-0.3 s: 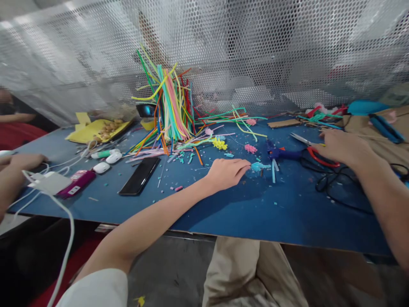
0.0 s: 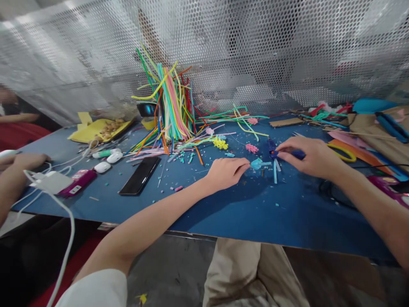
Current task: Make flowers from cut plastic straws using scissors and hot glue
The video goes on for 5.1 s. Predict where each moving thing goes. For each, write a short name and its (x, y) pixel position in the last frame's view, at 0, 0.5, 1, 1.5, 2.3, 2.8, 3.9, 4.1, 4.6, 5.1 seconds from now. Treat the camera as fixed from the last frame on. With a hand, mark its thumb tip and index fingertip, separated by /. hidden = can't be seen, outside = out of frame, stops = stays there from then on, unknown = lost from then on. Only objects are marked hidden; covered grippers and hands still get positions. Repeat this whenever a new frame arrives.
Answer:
light blue straw flower: (257, 165) (256, 164) (257, 164) (259, 165) (259, 164) (260, 165) (257, 163) (263, 156) (289, 130) (286, 132)
left hand: (247, 166)/(247, 167) (247, 165)/(249, 165) (248, 166)/(250, 167) (248, 167)/(250, 165) (247, 167)/(251, 163) (247, 168)/(252, 163) (247, 165)/(246, 165) (228, 144)/(228, 146) (219, 147)/(221, 140) (212, 147)/(215, 138)
right hand: (280, 156)/(278, 152) (267, 168)/(262, 164) (264, 169)/(263, 167) (267, 167)/(266, 162) (271, 165)/(272, 167) (269, 166)/(268, 167) (273, 166)/(272, 164) (278, 157)/(279, 158) (306, 133)/(304, 136) (301, 135)/(301, 138)

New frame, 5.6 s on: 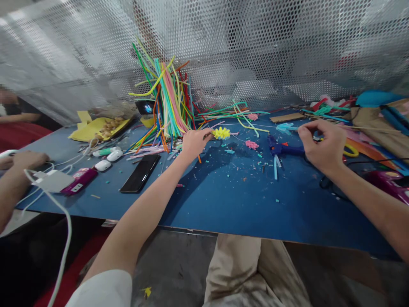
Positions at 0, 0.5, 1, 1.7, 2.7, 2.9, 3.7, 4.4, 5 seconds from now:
light blue straw flower: (285, 128) (285, 128) (287, 126) (292, 121) (269, 141) (262, 151) (259, 173) (261, 179) (261, 179)
yellow straw flower: (221, 133) (220, 127) (213, 121) (217, 126) (226, 142) stops
left hand: (212, 136)/(213, 133) (210, 131)/(210, 131) (208, 131)/(207, 135) (207, 129)/(210, 129) (216, 135)/(216, 133) (247, 161)/(245, 146) (247, 172)/(252, 166) (247, 172)/(255, 170) (248, 173)/(256, 170)
right hand: (301, 131)/(301, 134) (301, 131)/(301, 134) (304, 129)/(304, 132) (309, 125)/(308, 127) (285, 144)/(289, 147) (278, 152)/(282, 156) (271, 166)/(263, 164) (268, 174)/(263, 175) (267, 173)/(262, 172)

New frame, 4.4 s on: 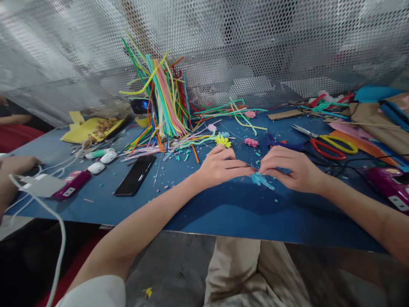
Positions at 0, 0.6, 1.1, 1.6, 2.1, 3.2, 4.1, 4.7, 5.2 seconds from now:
left hand: (245, 173)/(253, 170) (245, 173)/(254, 170) (245, 174)/(255, 169) (246, 171)/(253, 166) (246, 170)/(252, 167) (248, 171)/(251, 166) (251, 179)/(254, 168) (248, 172)/(250, 166) (250, 175)/(252, 172)
right hand: (266, 174)/(261, 176) (265, 173)/(260, 172) (263, 177)/(262, 177) (270, 162)/(263, 161) (265, 174)/(259, 172) (265, 174)/(260, 171) (265, 173)/(263, 173) (267, 171)/(264, 169) (264, 174)/(260, 174)

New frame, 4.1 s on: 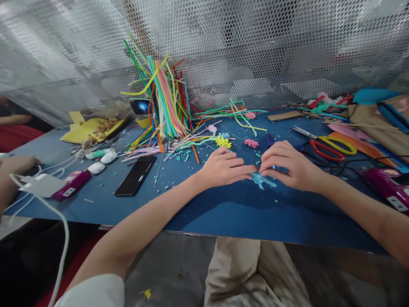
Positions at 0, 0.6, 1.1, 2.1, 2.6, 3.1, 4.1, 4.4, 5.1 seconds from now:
light blue straw flower: (259, 179) (258, 175) (261, 179) (258, 177) (257, 176) (259, 178) (257, 154) stops
left hand: (251, 180)/(254, 169) (248, 173)/(250, 167) (251, 175)/(253, 172) (247, 174)/(250, 170) (248, 174)/(250, 170) (250, 175)/(250, 172) (246, 162)/(248, 157) (249, 162)/(247, 156) (251, 166)/(250, 160)
right hand: (265, 174)/(263, 173) (267, 172)/(264, 170) (264, 174)/(260, 174) (267, 170)/(261, 173) (265, 178)/(260, 175) (263, 174)/(260, 175) (273, 160)/(269, 157) (271, 162)/(268, 161) (270, 160)/(272, 163)

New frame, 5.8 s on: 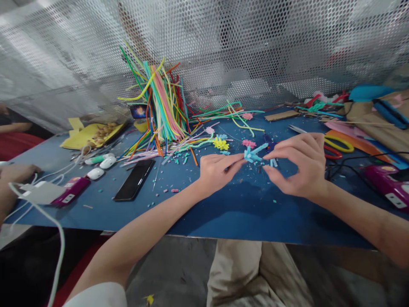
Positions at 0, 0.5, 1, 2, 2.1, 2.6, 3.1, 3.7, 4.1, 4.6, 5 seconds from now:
scissors with red and yellow handles: (314, 136) (314, 136) (314, 136) (314, 136) (314, 136) (314, 136) (312, 125) (310, 111) (270, 151) (267, 156) (267, 156)
light blue straw flower: (251, 155) (250, 155) (252, 155) (253, 164) (254, 164) (251, 158) (248, 154) (245, 151) (240, 146) (243, 150) (244, 152)
left hand: (244, 163)/(243, 158) (241, 158)/(241, 155) (244, 161)/(244, 153) (241, 164)/(248, 160) (241, 164)/(247, 160) (241, 159)/(244, 155) (238, 156)/(242, 152) (235, 154)/(239, 147) (230, 150)/(233, 143) (234, 154)/(237, 147) (234, 155)/(238, 148)
right hand: (266, 163)/(269, 160) (266, 156)/(264, 148) (264, 155)/(265, 153) (261, 162)/(261, 162) (261, 163)/(261, 163) (291, 139)/(291, 132) unknown

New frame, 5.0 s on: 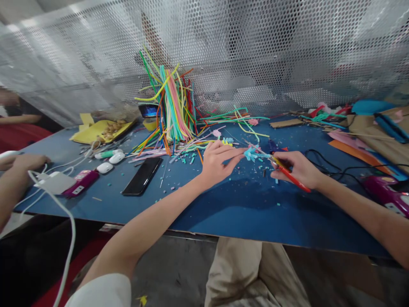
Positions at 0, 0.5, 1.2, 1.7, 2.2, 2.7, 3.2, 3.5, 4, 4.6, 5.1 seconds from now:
scissors with red and yellow handles: (275, 159) (279, 158) (317, 145) stops
light blue straw flower: (252, 154) (252, 155) (254, 155) (255, 157) (256, 159) (256, 163) (247, 148) (235, 140) (240, 152) (255, 157) (262, 165)
left hand: (242, 157)/(246, 151) (243, 157)/(247, 150) (244, 157)/(247, 155) (245, 160)/(247, 159) (248, 164)/(249, 162) (251, 166)/(250, 164) (239, 152)/(239, 151) (228, 145)/(229, 145) (231, 157)/(233, 156) (243, 156)/(243, 155) (250, 163)/(251, 162)
right hand: (269, 178)/(281, 171) (271, 170)/(290, 171) (310, 148)/(321, 144) (269, 162)/(265, 160) (267, 163)/(266, 159) (262, 166)/(262, 165) (278, 150)/(277, 148) (279, 155)/(278, 149) (277, 156)/(280, 148) (273, 157)/(269, 153) (262, 168)/(261, 165)

